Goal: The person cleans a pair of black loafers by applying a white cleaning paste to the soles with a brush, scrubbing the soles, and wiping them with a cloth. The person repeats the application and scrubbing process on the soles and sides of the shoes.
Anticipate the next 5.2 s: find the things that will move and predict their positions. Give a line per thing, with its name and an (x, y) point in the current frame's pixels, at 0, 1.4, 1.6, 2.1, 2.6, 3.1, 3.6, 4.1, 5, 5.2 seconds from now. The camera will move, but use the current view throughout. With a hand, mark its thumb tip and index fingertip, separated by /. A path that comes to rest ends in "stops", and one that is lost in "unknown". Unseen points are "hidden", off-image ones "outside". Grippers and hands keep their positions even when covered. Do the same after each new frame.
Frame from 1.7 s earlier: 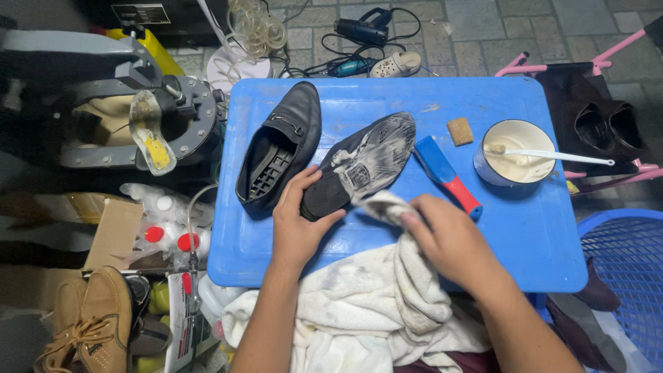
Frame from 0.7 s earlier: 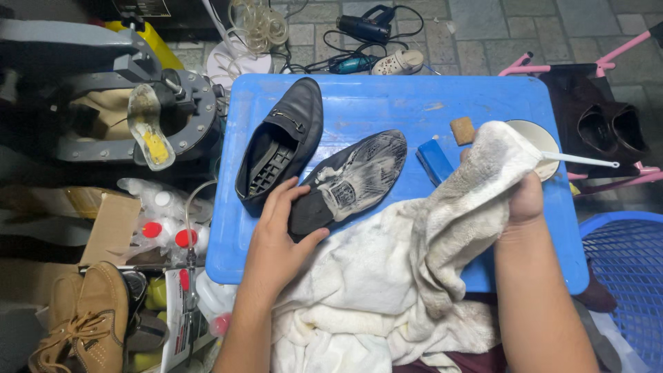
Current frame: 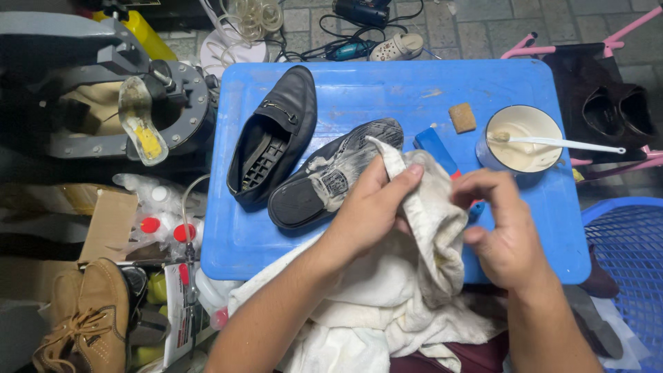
black leather loafer: (334, 176) (339, 185) (335, 185) (318, 196) (319, 195) (331, 186) (351, 141) (349, 143) (320, 201) (318, 204)
stained white cloth: (383, 275) (364, 267) (361, 272) (349, 274) (347, 278) (349, 276) (347, 283) stops
left hand: (416, 168)/(418, 162) (324, 232)/(284, 178) (323, 231)/(282, 178) (324, 230)/(292, 184) (326, 229)/(282, 179) (325, 229)/(290, 180) (331, 225)/(291, 183) (328, 220)/(295, 183) (299, 241)/(273, 208) (306, 239)/(279, 209)
right hand: (454, 220)/(464, 182) (401, 142)/(392, 124) (373, 146)/(372, 144) (331, 181)/(326, 162) (337, 185)/(331, 168) (360, 194)/(341, 160) (323, 211)/(309, 172) (327, 213)/(312, 179) (354, 176)/(359, 139) (344, 201)/(338, 156)

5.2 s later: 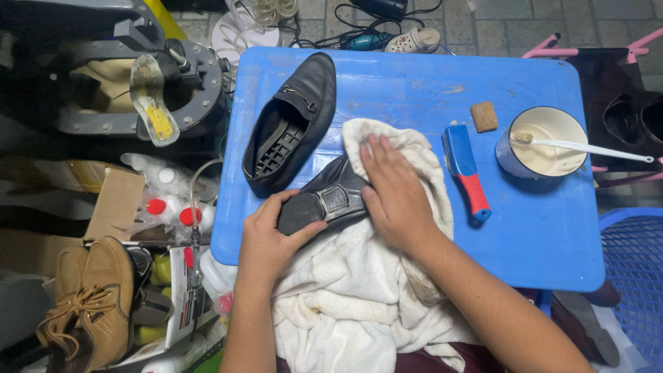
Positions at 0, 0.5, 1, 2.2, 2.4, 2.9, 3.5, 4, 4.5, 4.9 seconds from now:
black leather loafer: (340, 191) (339, 191) (374, 137) (363, 137) (366, 136) (348, 165) (363, 144) (365, 149) (368, 143) (370, 152)
left hand: (326, 226)/(299, 194) (325, 227)/(298, 192) (346, 196)/(317, 174) (345, 205)/(317, 176) (346, 202)/(315, 173) (355, 215)/(318, 172) (359, 225)/(326, 173) stops
right hand: (366, 189)/(363, 143) (372, 179)/(370, 138) (354, 227)/(344, 182) (368, 204)/(358, 184) (362, 205)/(353, 187) (384, 183)/(380, 159) (354, 189)/(343, 168) (389, 198)/(373, 167) (377, 181)/(386, 161) (378, 186)/(382, 178)

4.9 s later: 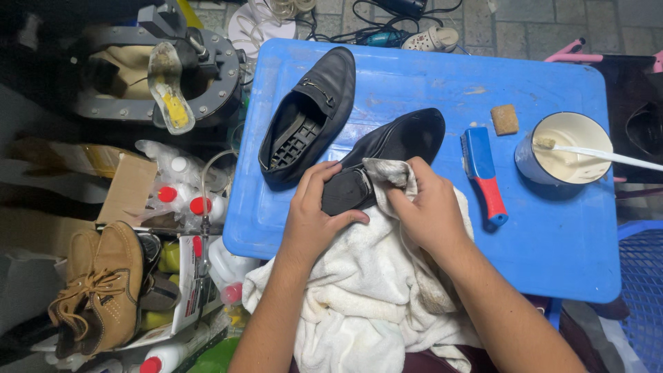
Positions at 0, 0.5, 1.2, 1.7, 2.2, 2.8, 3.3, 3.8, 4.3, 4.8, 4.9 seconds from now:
left hand: (370, 221)/(338, 167) (372, 222)/(339, 166) (371, 221)/(339, 166) (370, 226)/(340, 170) (372, 228)/(343, 173) (369, 224)/(339, 170) (361, 200)/(344, 158) (386, 203)/(382, 190) (365, 223)/(346, 170) (373, 229)/(345, 169) (377, 230)/(348, 168)
right hand: (392, 187)/(396, 179) (376, 192)/(381, 172) (378, 202)/(375, 187) (377, 187)/(369, 169) (375, 191)/(380, 183) (378, 206)/(380, 193) (405, 199)/(402, 185) (407, 198)/(407, 185) (397, 192)/(403, 183) (383, 202)/(389, 201) (385, 197)/(390, 196)

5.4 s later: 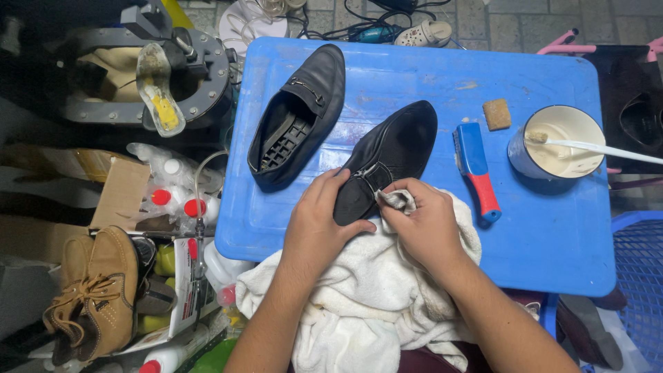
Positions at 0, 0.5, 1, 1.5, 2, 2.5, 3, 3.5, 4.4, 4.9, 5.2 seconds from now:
left hand: (376, 231)/(344, 171) (375, 226)/(348, 171) (359, 158)/(362, 147) (359, 164)/(362, 153) (358, 163)/(358, 153) (365, 186)/(361, 172) (360, 201)/(372, 171) (379, 234)/(348, 171) (373, 227)/(352, 170) (358, 202)/(348, 160) (360, 205)/(347, 162)
right hand: (385, 204)/(387, 192) (393, 180)/(396, 173) (387, 197)/(391, 174) (385, 194)/(389, 180) (379, 193)/(384, 177) (389, 213)/(387, 193) (389, 215)/(385, 187) (398, 213)/(366, 188) (376, 196)/(376, 182) (390, 185)/(392, 158) (410, 168)/(401, 150)

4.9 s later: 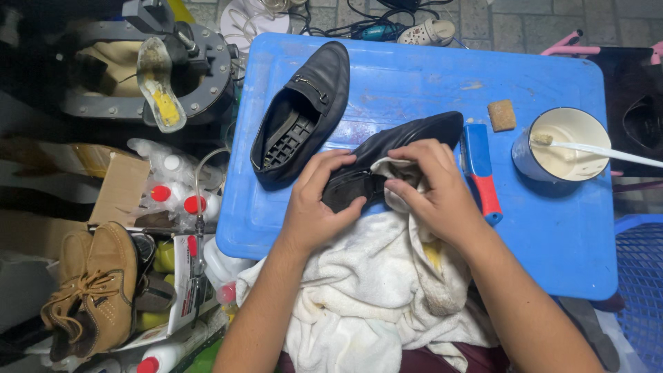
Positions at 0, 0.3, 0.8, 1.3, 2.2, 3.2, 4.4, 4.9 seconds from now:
black leather loafer: (385, 150) (383, 156) (382, 156) (384, 152) (403, 146) (395, 151) (400, 151) (400, 160)
stained white cloth: (375, 285) (378, 285) (376, 285) (375, 286) (371, 285) (363, 289) (365, 289) (359, 295)
left hand: (361, 203)/(352, 160) (363, 205)/(351, 162) (363, 204)/(351, 161) (365, 207)/(356, 164) (365, 208)/(355, 165) (371, 213)/(353, 172) (372, 213)/(359, 170) (373, 205)/(353, 159)
right hand: (393, 186)/(396, 159) (414, 169)/(406, 151) (397, 177)/(391, 163) (394, 191)/(387, 168) (370, 176)/(366, 171) (386, 193)/(382, 173) (392, 187)/(396, 177) (381, 244)/(387, 226)

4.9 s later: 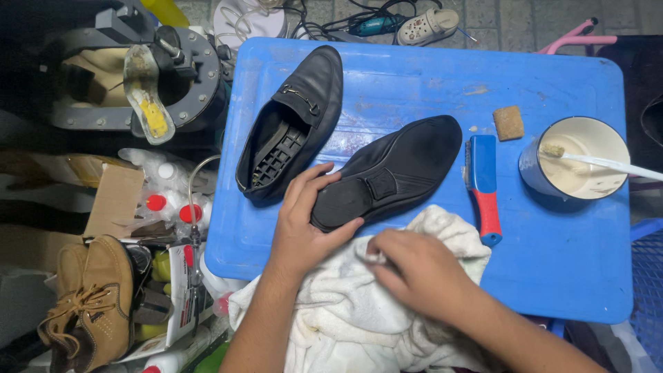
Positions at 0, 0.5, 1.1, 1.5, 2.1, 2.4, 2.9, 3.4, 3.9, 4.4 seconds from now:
black leather loafer: (387, 174) (388, 170) (390, 166) (392, 166) (390, 167) (390, 165) (412, 104) (416, 112) stops
stained white cloth: (357, 298) (377, 289) stops
blue and red scrub brush: (484, 190) (477, 167) (641, 165) (618, 166) (662, 163) (461, 182) (429, 159) (409, 176) (412, 161) (408, 165)
left hand: (360, 223)/(336, 175) (353, 222)/(338, 171) (360, 224)/(329, 163) (360, 227)/(327, 166) (359, 227)/(325, 165) (360, 221)/(329, 159) (392, 181)/(354, 125) (386, 185)/(369, 115) stops
right hand: (370, 265)/(375, 246) (466, 189)/(487, 170) outside/(657, 157) (635, 183)/(630, 156) (651, 184)/outside (469, 206)/(475, 170) (423, 179)/(434, 147) (415, 191)/(423, 164) (407, 189)/(416, 161) (415, 186)/(421, 157)

